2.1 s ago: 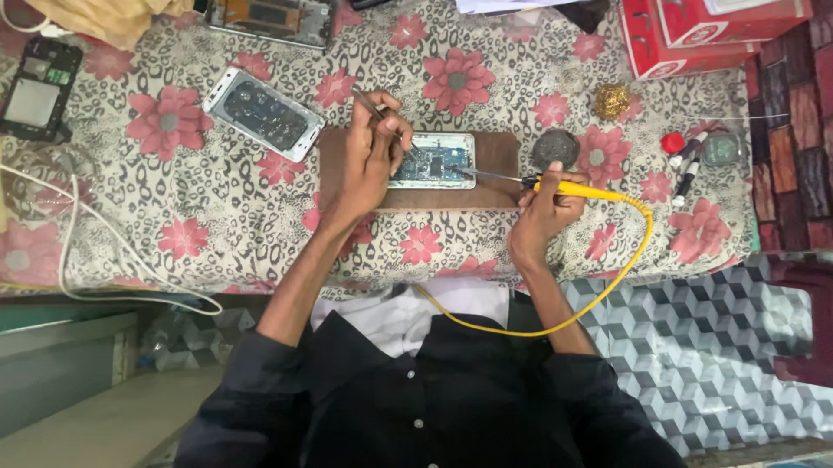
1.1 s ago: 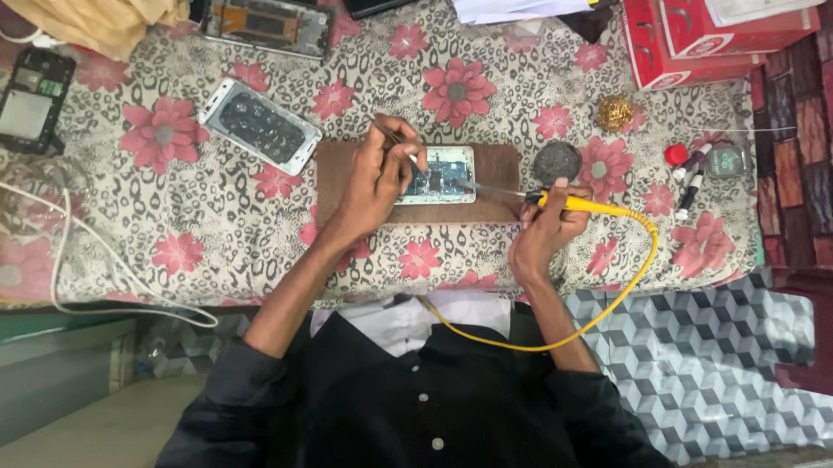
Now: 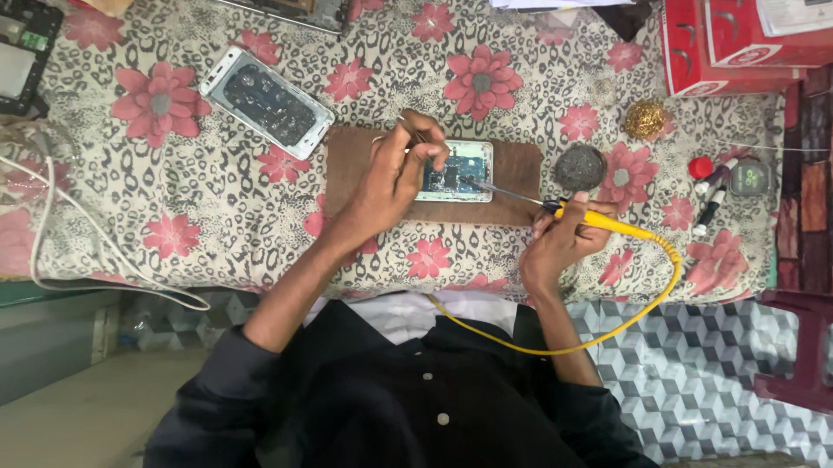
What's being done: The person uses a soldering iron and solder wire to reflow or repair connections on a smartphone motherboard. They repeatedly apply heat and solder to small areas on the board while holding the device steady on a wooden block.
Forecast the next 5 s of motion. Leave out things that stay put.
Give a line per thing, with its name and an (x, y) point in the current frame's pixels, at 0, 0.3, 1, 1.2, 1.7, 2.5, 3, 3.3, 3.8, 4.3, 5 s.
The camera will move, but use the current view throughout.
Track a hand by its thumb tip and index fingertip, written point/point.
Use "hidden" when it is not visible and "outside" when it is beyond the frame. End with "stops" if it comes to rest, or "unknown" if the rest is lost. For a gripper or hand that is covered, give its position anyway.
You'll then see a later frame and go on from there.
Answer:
yellow soldering iron: (575, 213) (570, 216) (569, 209) (571, 209) (570, 206) (573, 201) (570, 200) (575, 195) stops
right hand: (585, 195)/(582, 212) (578, 199)/(575, 212) (576, 191)/(574, 208) (581, 188)/(576, 208) (578, 188)/(576, 204) (582, 182)/(578, 198) (580, 179)/(576, 195) (583, 174)/(580, 189) stops

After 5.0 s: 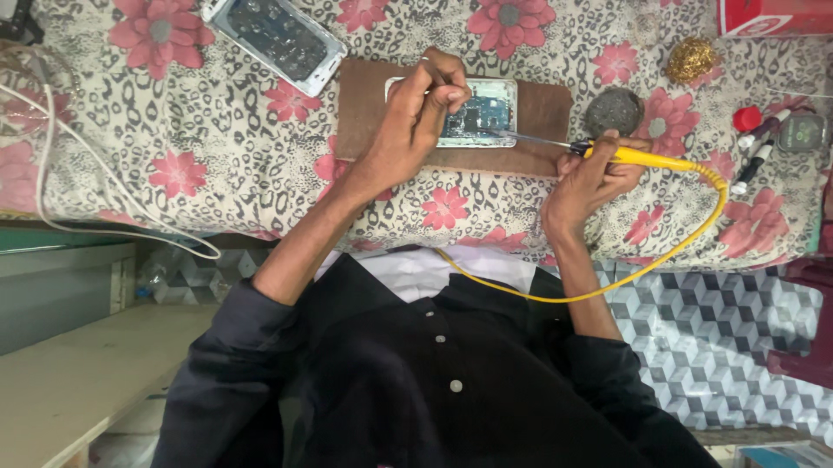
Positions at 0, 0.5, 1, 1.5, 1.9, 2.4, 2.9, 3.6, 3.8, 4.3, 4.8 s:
yellow soldering iron: (603, 152) (604, 149) (611, 151) (605, 153) (606, 156) (606, 154) (607, 156) (606, 163) (607, 164) (597, 165) (589, 164)
metal tweezers: (441, 81) (441, 79) (444, 80) (440, 80) (442, 81) (441, 81) (444, 79) (440, 88) (442, 86) (433, 84) (421, 75)
left hand: (453, 82)/(454, 89) (453, 82)/(451, 90) (453, 82)/(459, 89) (453, 83)/(454, 90) (453, 83)/(456, 91) (452, 84)/(457, 89) (454, 83)/(461, 89) (451, 93)/(461, 93) (452, 86)/(463, 88) (444, 82)/(452, 89) (431, 59)/(440, 56)
right hand: (616, 130)/(606, 151) (616, 129)/(608, 149) (626, 130)/(616, 149) (619, 132)/(610, 155) (618, 135)/(610, 157) (618, 135)/(608, 156) (614, 134)/(612, 153) (618, 144)/(612, 162) (620, 142)/(610, 162) (609, 142)/(603, 162) (598, 136)/(595, 159)

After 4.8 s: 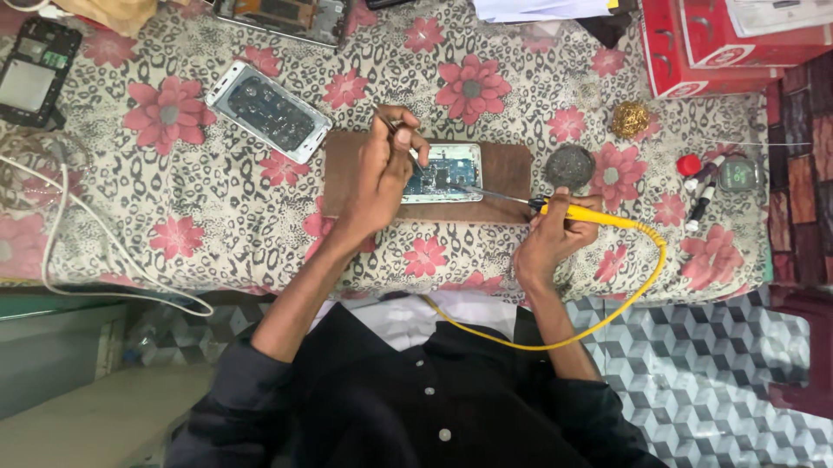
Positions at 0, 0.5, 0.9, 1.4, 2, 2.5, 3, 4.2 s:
metal tweezers: (401, 139) (411, 134) (416, 133) (403, 135) (409, 144) (408, 157) (409, 151) (417, 160)
left hand: (409, 126)/(416, 123) (416, 106)/(431, 107) (425, 120)/(434, 117) (414, 132)/(422, 128) (414, 132)/(425, 133) (418, 149)/(427, 153) (422, 150)/(428, 155) (428, 159)/(433, 169)
right hand: (565, 184)/(565, 205) (562, 183)/(565, 200) (565, 181)/(565, 198) (565, 181)/(557, 198) (564, 177)/(558, 192) (561, 175)/(553, 191) (573, 180)/(565, 199) (565, 196)/(563, 214)

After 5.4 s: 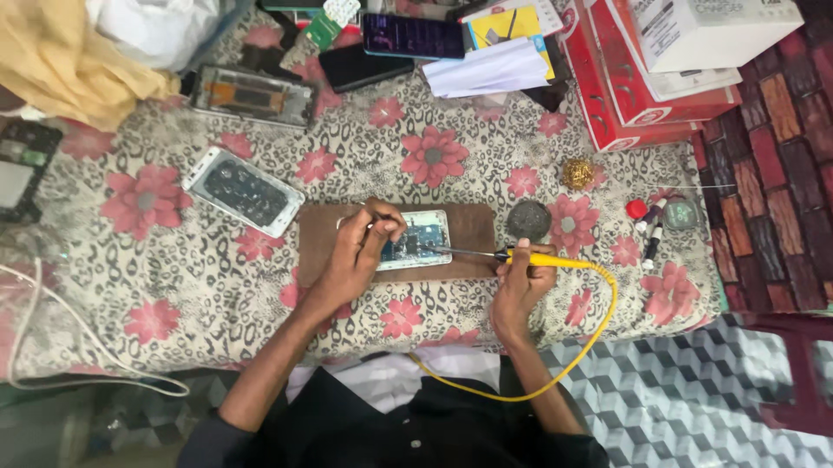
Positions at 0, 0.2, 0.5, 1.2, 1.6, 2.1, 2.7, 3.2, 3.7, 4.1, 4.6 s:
metal tweezers: (377, 220) (376, 216) (385, 210) (390, 212) (393, 213) (392, 213) (390, 211) stops

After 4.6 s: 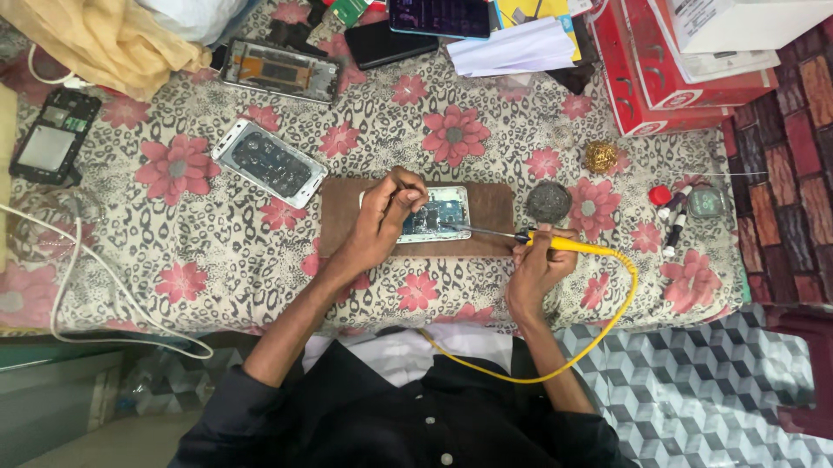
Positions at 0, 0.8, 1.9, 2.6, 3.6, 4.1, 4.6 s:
right hand: (545, 220)/(548, 230) (546, 221)/(544, 235) (553, 229)/(556, 246) (554, 224)/(552, 239) (547, 217)/(550, 232) stops

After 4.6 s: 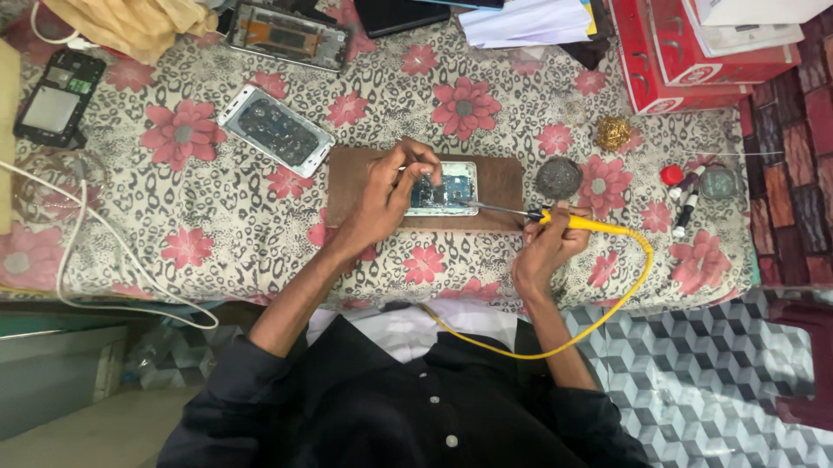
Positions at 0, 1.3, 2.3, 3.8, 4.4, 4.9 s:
yellow soldering iron: (558, 220) (561, 229) (510, 266) (479, 308) (494, 305) (586, 283)
right hand: (565, 198)/(559, 209) (567, 211)/(564, 226) (493, 242)/(517, 275) (468, 285)/(484, 318) (481, 280)/(492, 305) (601, 284)/(586, 279)

